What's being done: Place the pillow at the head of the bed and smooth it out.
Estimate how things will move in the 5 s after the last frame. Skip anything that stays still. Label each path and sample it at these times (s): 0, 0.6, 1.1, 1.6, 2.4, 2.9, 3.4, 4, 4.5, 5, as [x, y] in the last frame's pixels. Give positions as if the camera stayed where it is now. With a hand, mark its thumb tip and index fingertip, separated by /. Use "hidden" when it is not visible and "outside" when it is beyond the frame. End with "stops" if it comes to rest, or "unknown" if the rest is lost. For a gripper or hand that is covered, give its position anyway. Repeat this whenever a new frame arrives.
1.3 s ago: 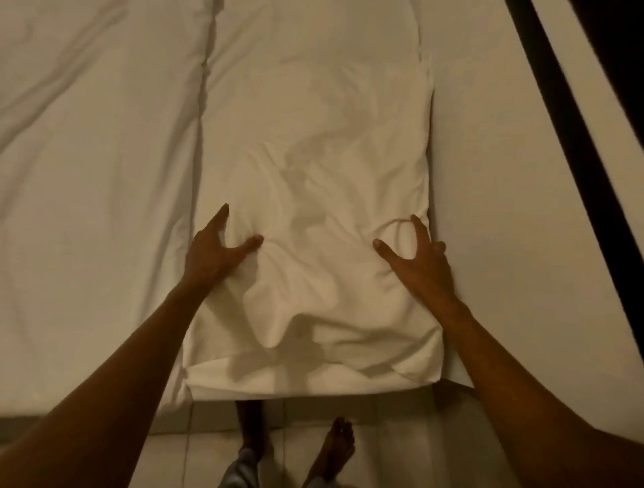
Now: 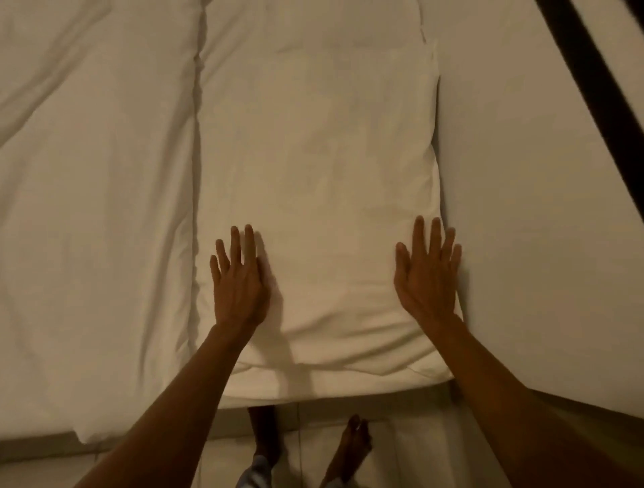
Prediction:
white pillow: [332, 216] [332, 206] [341, 199] [335, 201] [341, 215] [351, 215] [341, 208] [349, 202] [345, 206] [343, 201]
left hand: [256, 259]/[246, 228] [310, 176]/[303, 145] [328, 131]/[328, 104] [297, 179]/[285, 152] [288, 242]/[252, 221] [304, 226]/[276, 199] [299, 209]/[283, 181] [330, 145]/[328, 118] [317, 151]/[311, 125] [309, 212]/[294, 176]
right hand: [401, 246]/[420, 221] [345, 175]/[358, 148] [350, 135]/[362, 111] [378, 166]/[399, 145] [398, 241]/[440, 214] [399, 222]/[427, 186] [386, 180]/[401, 153] [357, 137]/[370, 115] [359, 145]/[370, 121] [367, 204]/[387, 178]

